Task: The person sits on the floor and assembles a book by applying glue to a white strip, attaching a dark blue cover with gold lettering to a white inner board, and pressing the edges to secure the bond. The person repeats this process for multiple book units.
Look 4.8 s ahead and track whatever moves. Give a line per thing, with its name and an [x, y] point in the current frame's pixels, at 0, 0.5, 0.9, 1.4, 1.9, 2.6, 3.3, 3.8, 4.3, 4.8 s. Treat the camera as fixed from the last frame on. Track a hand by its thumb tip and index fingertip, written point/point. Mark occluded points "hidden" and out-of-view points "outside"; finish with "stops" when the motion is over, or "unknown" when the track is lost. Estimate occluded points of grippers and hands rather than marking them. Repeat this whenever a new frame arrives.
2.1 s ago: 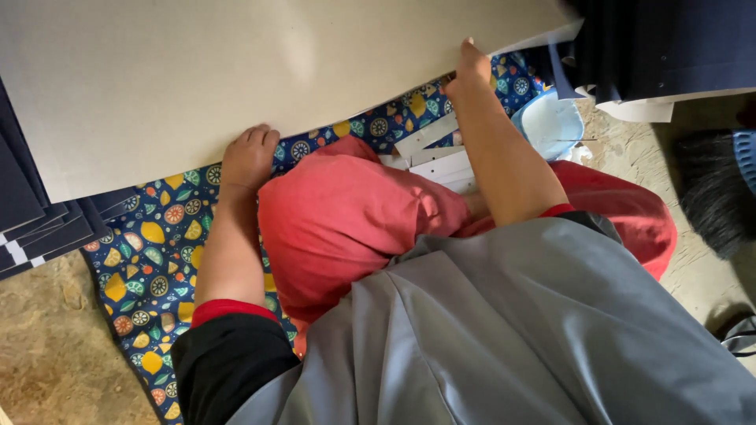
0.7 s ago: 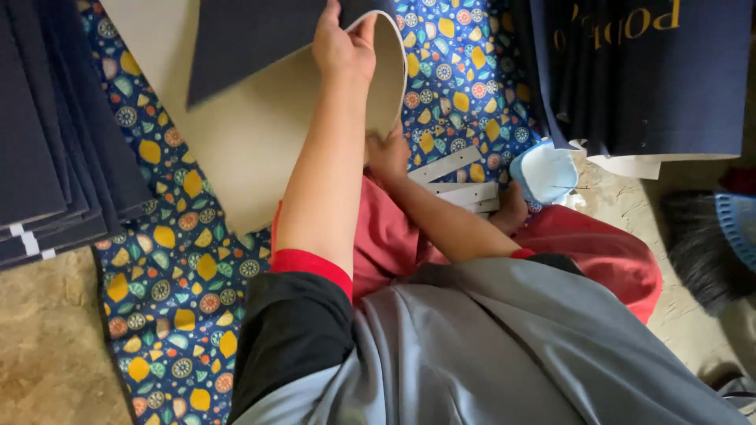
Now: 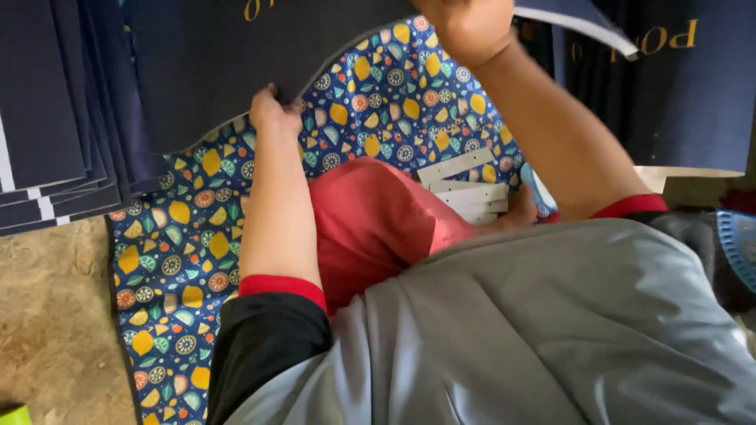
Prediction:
stack of navy POLO sheets: [266, 53] [342, 60] [349, 89] [375, 93] [112, 150] stops
navy POLO sheet with white back: [266, 53] [341, 63] [344, 92] [356, 97] [365, 86] [328, 103] [365, 90] [339, 69] [316, 51] [320, 64]
left hand: [274, 82]/[269, 73] [275, 131]/[257, 135] [278, 153]/[254, 150] [269, 73]/[206, 70] [359, 123]/[357, 92] [438, 126]/[450, 92] [442, 100]/[441, 100] unknown

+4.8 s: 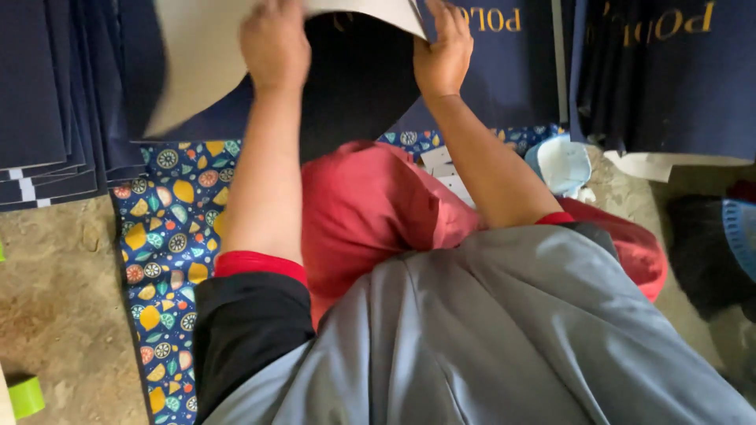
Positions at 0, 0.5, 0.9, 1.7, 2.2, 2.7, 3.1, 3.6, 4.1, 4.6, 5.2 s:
navy POLO sheet with white back: [325, 29] [296, 20] [354, 60] [355, 85] [356, 80] [380, 69] [386, 63] [381, 67] stops
left hand: [280, 23]/[292, 5] [240, 37]/[244, 27] [285, 111]/[295, 97] [260, 122]/[263, 99] [198, 117]/[171, 134] [204, 98]/[188, 81] [256, 70]/[236, 50] [254, 63]/[246, 51] [242, 63]/[242, 65] [238, 69]/[234, 68] [229, 73]/[230, 75]
right hand: [428, 36]/outside [538, 29]/[530, 15] [490, 95]/[465, 83] [491, 121]/[476, 95] [385, 60]/[376, 44] [215, 83]/[208, 79] [265, 49]/[255, 57] [268, 50]/[251, 53] [257, 55]/[256, 64] [252, 59]/[254, 72] [243, 67]/[240, 77]

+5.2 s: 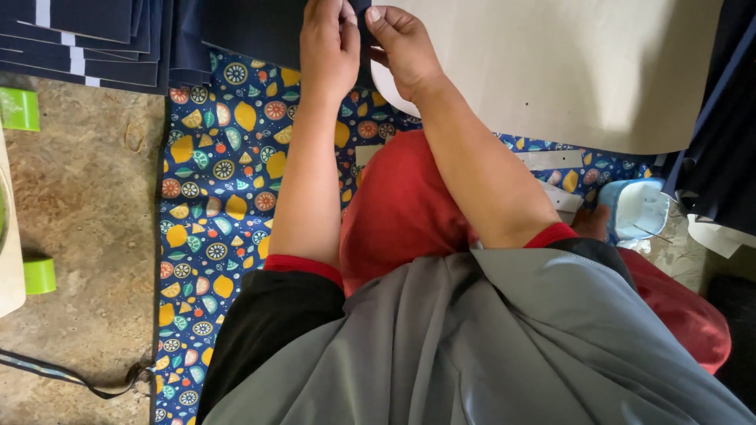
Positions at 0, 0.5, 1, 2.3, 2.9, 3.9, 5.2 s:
navy POLO sheet with white back: [526, 71] [526, 68] [516, 77] [423, 26] [456, 4] [428, 8] [400, 24]
left hand: [346, 15]/[347, 18] [348, 15]/[348, 9] [330, 34]/[339, 30] [531, 111]/[553, 84] [558, 72]/[539, 83] [568, 77]/[562, 80] [520, 110]/[542, 85]
right hand: [366, 13]/[357, 23] [369, 9]/[361, 26] [352, 35]/[342, 37] unknown

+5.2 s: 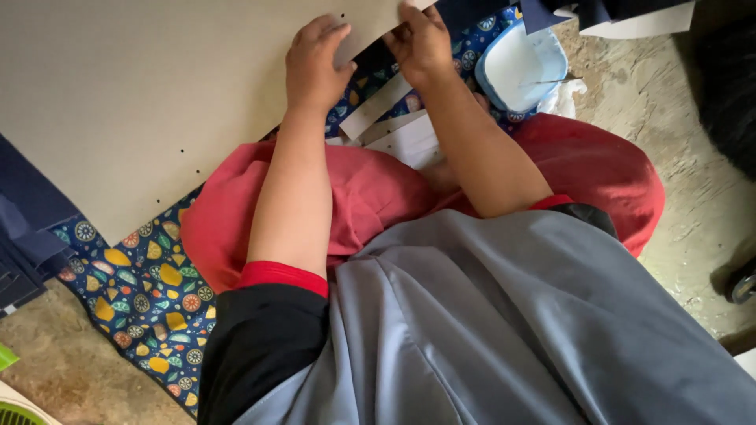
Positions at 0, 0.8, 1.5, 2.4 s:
navy POLO sheet with white back: [177, 89] [180, 94] [185, 96] [195, 110]
left hand: [352, 63]/[348, 27] [355, 53]/[349, 32] [348, 39]/[353, 38] [348, 75]/[347, 56]
right hand: [403, 7]/outside [377, 27]/[353, 39] [364, 45]/[356, 48] [426, 65]/[416, 44]

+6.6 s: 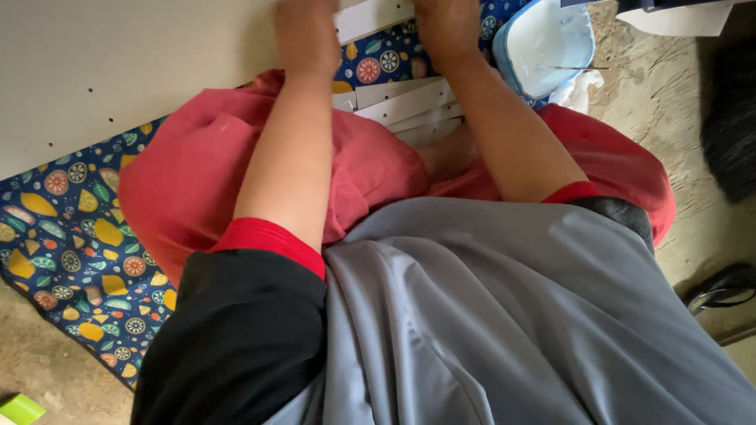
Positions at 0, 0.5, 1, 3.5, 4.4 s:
white punched strip: [373, 17] [374, 26] [346, 76] stops
white punched strip: [399, 91] [399, 91] [415, 105] [16, 217] [50, 197]
left hand: [322, 17]/[329, 19] [351, 41]/[355, 29] [371, 69]/[376, 69] [35, 197]/[20, 214] [71, 194]/[63, 205]

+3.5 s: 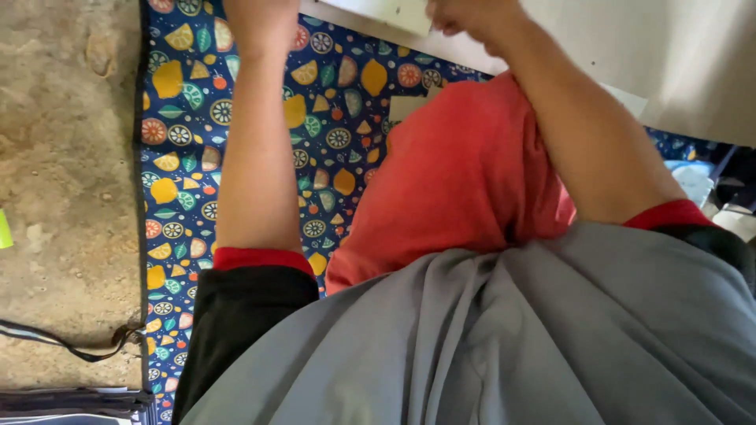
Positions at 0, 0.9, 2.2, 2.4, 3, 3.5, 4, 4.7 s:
navy POLO sheet with white back: [602, 47] [602, 47] [602, 47] [602, 47] [602, 47] [602, 47] [602, 47] outside
white punched strip: [376, 12] [363, 13] [363, 9] [361, 8] [367, 9] [349, 9] [372, 21] [447, 69]
left hand: outside [280, 12]/[278, 18] [285, 1]/[289, 3] outside [354, 8]/outside [382, 29]/[352, 4] [358, 16]/outside [678, 132]/[703, 70]
right hand: [432, 15]/[432, 14] [416, 33]/[416, 26] [412, 24]/[416, 18] [415, 23]/[405, 17] [418, 41]/[393, 27] [399, 42]/[400, 42] [548, 3]/outside [699, 86]/[695, 76]

